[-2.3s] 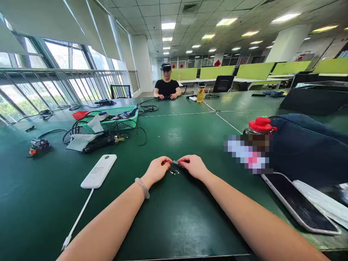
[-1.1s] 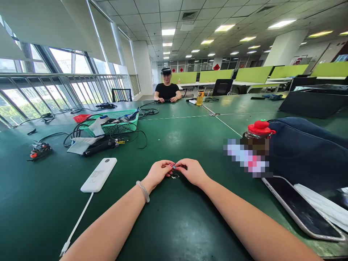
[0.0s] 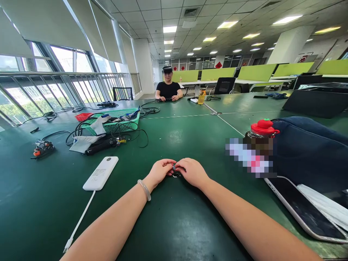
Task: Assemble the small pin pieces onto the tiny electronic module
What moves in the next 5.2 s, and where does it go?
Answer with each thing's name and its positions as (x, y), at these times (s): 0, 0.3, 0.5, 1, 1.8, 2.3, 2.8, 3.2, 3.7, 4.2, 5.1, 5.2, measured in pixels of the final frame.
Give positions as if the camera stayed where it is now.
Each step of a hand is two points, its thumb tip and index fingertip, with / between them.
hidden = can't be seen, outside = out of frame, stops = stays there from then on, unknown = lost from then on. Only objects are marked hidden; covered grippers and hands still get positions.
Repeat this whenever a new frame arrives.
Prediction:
tiny blue electronic module: (175, 167) (175, 168) (175, 167) (173, 162) (174, 169) (174, 168) (170, 165) (169, 165) (169, 163) (169, 167) (175, 164) (175, 164)
right hand: (177, 169)/(174, 169) (177, 168)/(174, 168) (177, 168)/(174, 169) (183, 167)/(181, 166) (176, 171)/(176, 172) (177, 169)/(174, 169) (181, 177)/(179, 168) (183, 175)/(181, 174) (182, 173)/(181, 173) (180, 169)/(180, 172) (177, 167)/(176, 171) (177, 166)/(177, 170)

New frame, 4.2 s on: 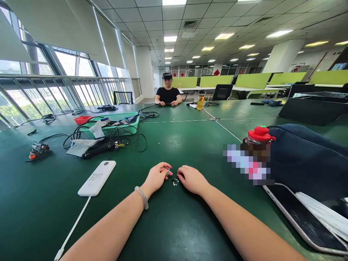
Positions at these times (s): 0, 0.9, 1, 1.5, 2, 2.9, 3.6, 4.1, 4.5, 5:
left hand: (168, 169)/(171, 168) (174, 171)/(177, 166) (176, 172)/(177, 166) (176, 171)/(175, 166) (175, 174)/(173, 169) (174, 171)/(172, 167) (170, 172)/(173, 170) (171, 173)/(174, 171) (174, 174)/(174, 171) (175, 177)/(175, 173)
right hand: (179, 175)/(178, 177) (175, 172)/(174, 176) (176, 172)/(175, 175) (177, 167)/(178, 171) (176, 170)/(176, 174) (177, 171)/(173, 171) (176, 174)/(172, 174) (182, 176)/(179, 173) (180, 178)/(181, 177) (180, 178)/(179, 179)

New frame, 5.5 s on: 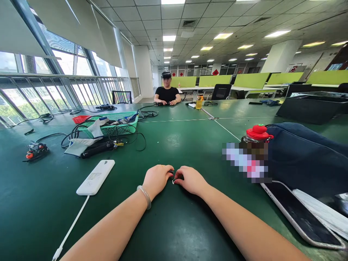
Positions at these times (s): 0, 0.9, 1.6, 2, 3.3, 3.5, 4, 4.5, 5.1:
right hand: (175, 182)/(176, 181) (178, 177)/(178, 178) (179, 169)/(180, 177) (176, 172)/(176, 174) (180, 171)/(174, 170) (180, 170)/(176, 170) (176, 171)/(176, 170) (175, 171)/(175, 170) (177, 170)/(178, 169)

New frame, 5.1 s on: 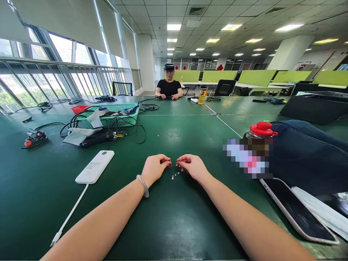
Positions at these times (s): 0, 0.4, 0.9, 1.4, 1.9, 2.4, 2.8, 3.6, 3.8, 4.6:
right hand: (177, 163)/(177, 162) (177, 164)/(177, 163) (180, 170)/(170, 165) (177, 170)/(170, 163) (180, 167)/(174, 163) (177, 169)/(168, 163) (177, 169)/(171, 168) (176, 163)/(176, 162) (175, 163)/(174, 162) (173, 164)/(173, 164)

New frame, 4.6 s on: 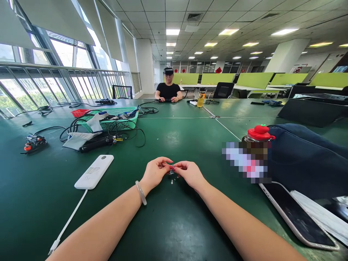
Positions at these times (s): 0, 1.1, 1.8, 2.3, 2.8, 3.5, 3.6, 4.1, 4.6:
left hand: (172, 166)/(172, 163) (175, 172)/(176, 163) (175, 172)/(176, 163) (176, 176)/(179, 164) (175, 175)/(178, 163) (170, 169)/(174, 165) (170, 168)/(174, 167) (177, 173)/(180, 173) (172, 168)/(172, 167)
right hand: (172, 168)/(172, 169) (176, 167)/(176, 169) (176, 167)/(175, 168) (175, 173)/(174, 174) (176, 171)/(174, 174) (179, 170)/(179, 169) (179, 174)/(179, 171) (178, 174)/(178, 176) (176, 178)/(178, 179)

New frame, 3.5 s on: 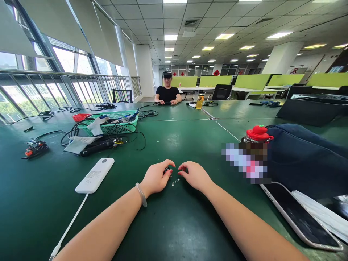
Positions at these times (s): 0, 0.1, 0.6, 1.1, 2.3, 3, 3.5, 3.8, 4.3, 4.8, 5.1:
small white pin piece: (173, 184) (173, 184) (173, 184) (173, 184) (173, 184) (176, 199) (174, 196) (174, 195) (174, 192) hidden hidden
left hand: (170, 171)/(175, 168) (170, 170)/(174, 169) (177, 176)/(181, 176) (172, 171)/(173, 169) (170, 169)/(171, 166) (170, 169)/(172, 166) (170, 169)/(172, 165) (170, 169)/(172, 166) (170, 170)/(172, 166) (171, 171)/(173, 167) (171, 172)/(175, 169)
right hand: (180, 172)/(180, 171) (180, 176)/(180, 173) (178, 177)/(178, 178) (177, 180)/(178, 181) (177, 180)/(178, 182) (179, 202)/(178, 191) (176, 199)/(178, 192) (176, 193)/(175, 191) (175, 192)/(176, 191) (177, 177)/(178, 179) (178, 173)/(179, 176)

